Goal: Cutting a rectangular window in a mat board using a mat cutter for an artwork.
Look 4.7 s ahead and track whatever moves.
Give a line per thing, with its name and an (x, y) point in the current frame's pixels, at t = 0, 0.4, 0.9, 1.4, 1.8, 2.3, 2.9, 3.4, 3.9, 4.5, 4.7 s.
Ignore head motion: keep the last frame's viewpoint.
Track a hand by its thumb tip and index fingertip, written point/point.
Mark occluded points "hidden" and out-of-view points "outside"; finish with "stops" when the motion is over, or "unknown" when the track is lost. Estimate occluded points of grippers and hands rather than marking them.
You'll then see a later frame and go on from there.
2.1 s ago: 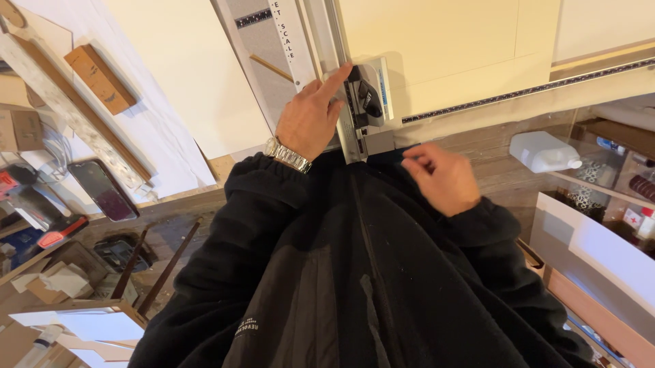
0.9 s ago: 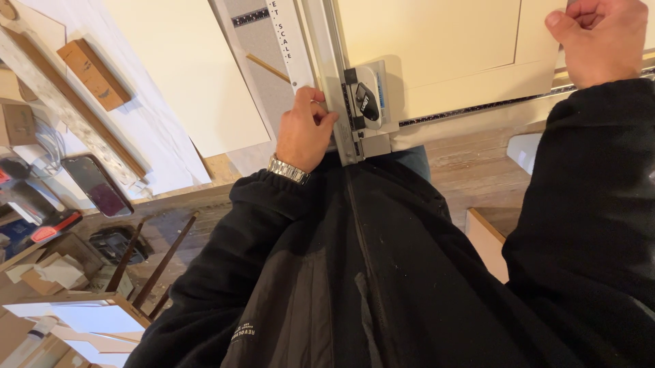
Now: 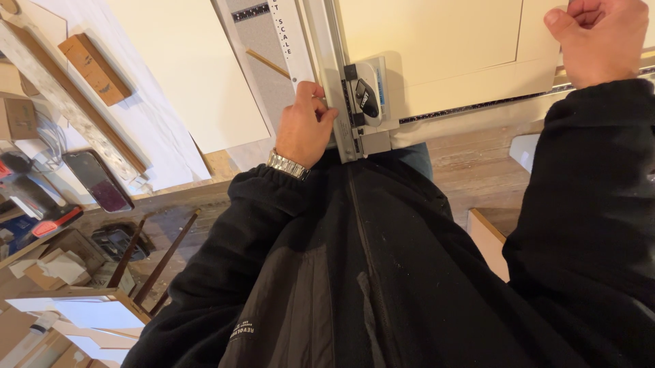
cream mat board: (435, 43) (435, 7) stops
silver and black cutter head: (366, 94) (366, 94) (368, 90) (344, 8) outside outside outside (367, 73) (364, 90) stops
left hand: (334, 111)/(319, 96) (334, 113)/(319, 99) (336, 112)/(320, 100) (331, 120)/(317, 108) (331, 124)/(318, 114) (332, 125)/(317, 115) (334, 126)/(318, 114) (340, 117)/(324, 105) (337, 103)/(307, 39) (309, 27)/outside (305, 26)/outside
right hand: (551, 17)/(562, 24) (476, 86)/(481, 74) (381, 120)/(384, 119) (359, 33)/(359, 40) (355, 11)/(356, 22) (355, 2)/(356, 16) outside (358, 59)/(360, 31) (362, 94)/(367, 52) (363, 114)/(363, 59) (362, 115)/(364, 61)

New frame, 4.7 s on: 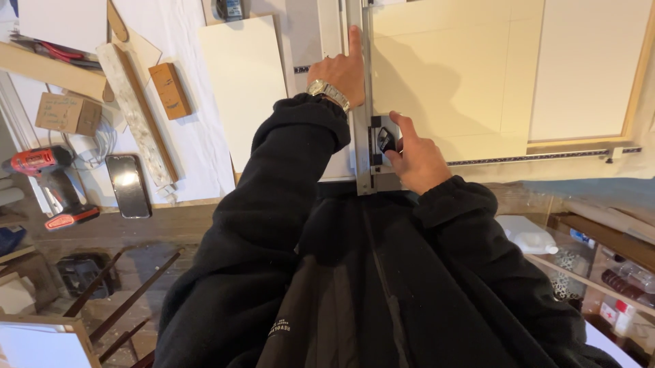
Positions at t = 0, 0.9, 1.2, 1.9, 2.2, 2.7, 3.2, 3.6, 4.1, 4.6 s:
silver and black cutter head: (386, 139) (386, 139) (385, 139) (390, 134) (391, 116) (390, 60) (389, 39) (389, 34) stops
left hand: (350, 83)/(348, 25) (354, 82)/(351, 24) (354, 80)/(350, 25) (350, 77)/(359, 22) (346, 83)/(362, 26) (349, 82)/(359, 28) stops
right hand: (388, 155)/(395, 114) (384, 157)/(396, 118) (384, 154)/(397, 115) (388, 152)/(404, 128) (389, 134)/(404, 112) (391, 77)/(404, 53) (389, 56)/(404, 30) (389, 51)/(403, 28) (389, 49)/(403, 27) (382, 46)/(405, 20)

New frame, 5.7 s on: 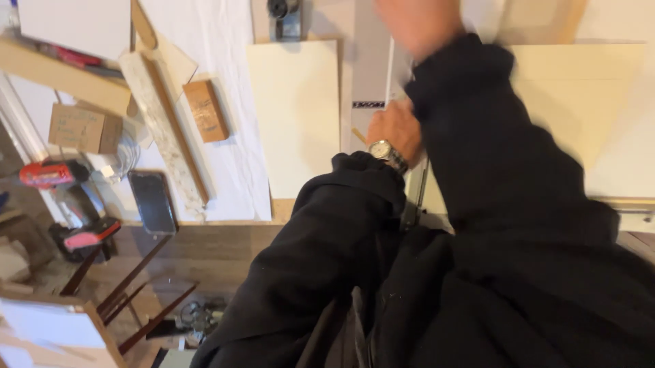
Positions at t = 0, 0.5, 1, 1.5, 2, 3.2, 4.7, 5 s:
cream mat board: (553, 107) (553, 107) (553, 107) (553, 107) (498, 156) (578, 164) (544, 152) (386, 146)
hinged metal guide rail: (417, 174) (418, 126) (354, 155) (340, 178) stops
left hand: (413, 119)/(422, 90) (408, 148)/(414, 112) (366, 181)/(325, 168) (401, 227)/(391, 214) (404, 213)/(383, 198) (446, 176)/(444, 158) (424, 170)/(428, 156) (291, 251)/(284, 215)

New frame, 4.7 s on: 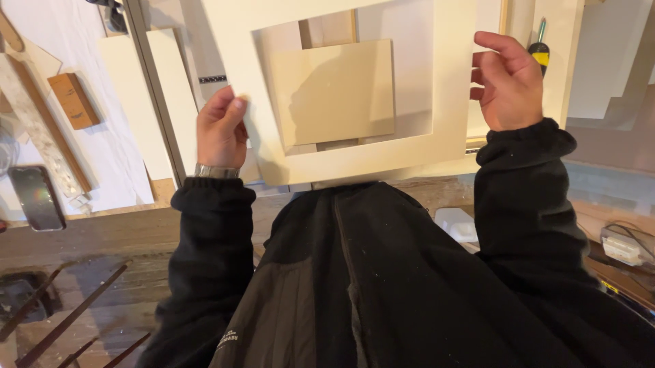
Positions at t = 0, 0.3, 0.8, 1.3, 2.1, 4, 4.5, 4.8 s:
cream mat board: (346, 77) (170, 63) outside outside (234, 66) (578, 69) (586, 59) (593, 45)
cream rectangular mat cutout: (336, 94) (336, 94) (326, 114) (291, 100) (148, 101) stops
left hand: (240, 100)/(246, 89) (73, 155)/(73, 129) outside outside (103, 151)/(102, 133) outside outside unknown
right hand: (484, 58)/(475, 40) (410, 82)/(413, 61) (335, 108)/(326, 51) (330, 79)/(335, 70) (378, 93)/(357, 77) outside outside outside

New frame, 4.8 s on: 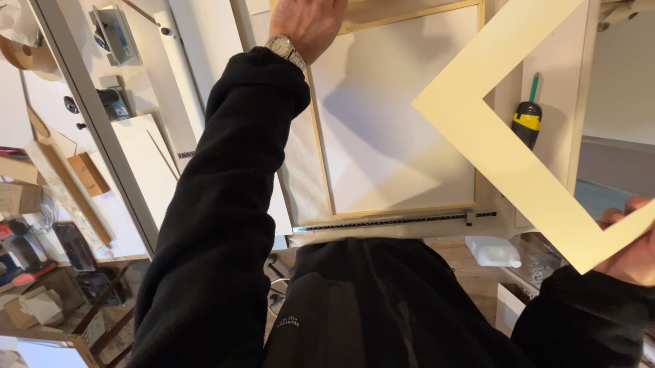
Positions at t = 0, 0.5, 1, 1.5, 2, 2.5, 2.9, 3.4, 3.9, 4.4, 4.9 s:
cream mat board: (563, 107) (516, 83) (377, 73) (217, 84) (116, 107) (102, 115) (112, 108) (151, 125) (268, 115) (406, 135) (406, 130)
portrait print on tan paper: (346, 8) (346, 8) (346, 8) (346, 8) (365, 3) (361, 5) (395, 95) (394, 117) (397, 129) stops
right hand: (654, 221)/(630, 226) (633, 186)/(609, 162) (477, 159)/(470, 133) (403, 92)/(384, 89) outside outside/(382, 7) (456, 163)/(458, 158) (450, 177)/(454, 172) (473, 171)/(471, 167) (498, 185)/(500, 163) (492, 170)/(494, 151)

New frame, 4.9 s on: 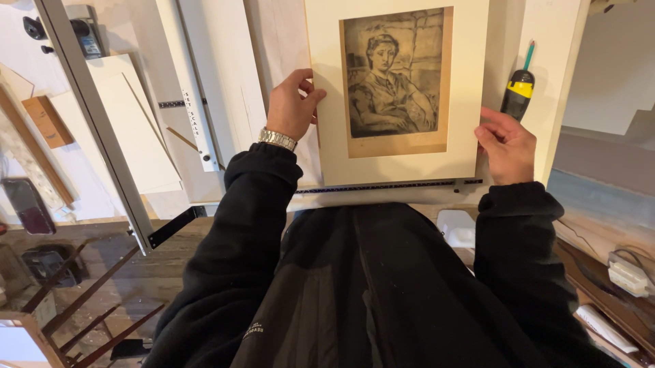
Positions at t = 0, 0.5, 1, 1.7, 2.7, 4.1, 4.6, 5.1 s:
left hand: (322, 92)/(318, 76) (322, 92)/(313, 75) (322, 98)/(306, 70) (363, 127)/(358, 88) (379, 150)/(380, 104) (322, 125)/(307, 109) (313, 127)/(304, 110) (313, 127)/(306, 109)
right hand: (478, 128)/(481, 110) (475, 127)/(477, 109) (470, 127)/(474, 110) (462, 126)/(471, 104) (458, 137)/(473, 104) (458, 117)/(472, 103) (468, 112)/(474, 105) (478, 104)/(473, 107)

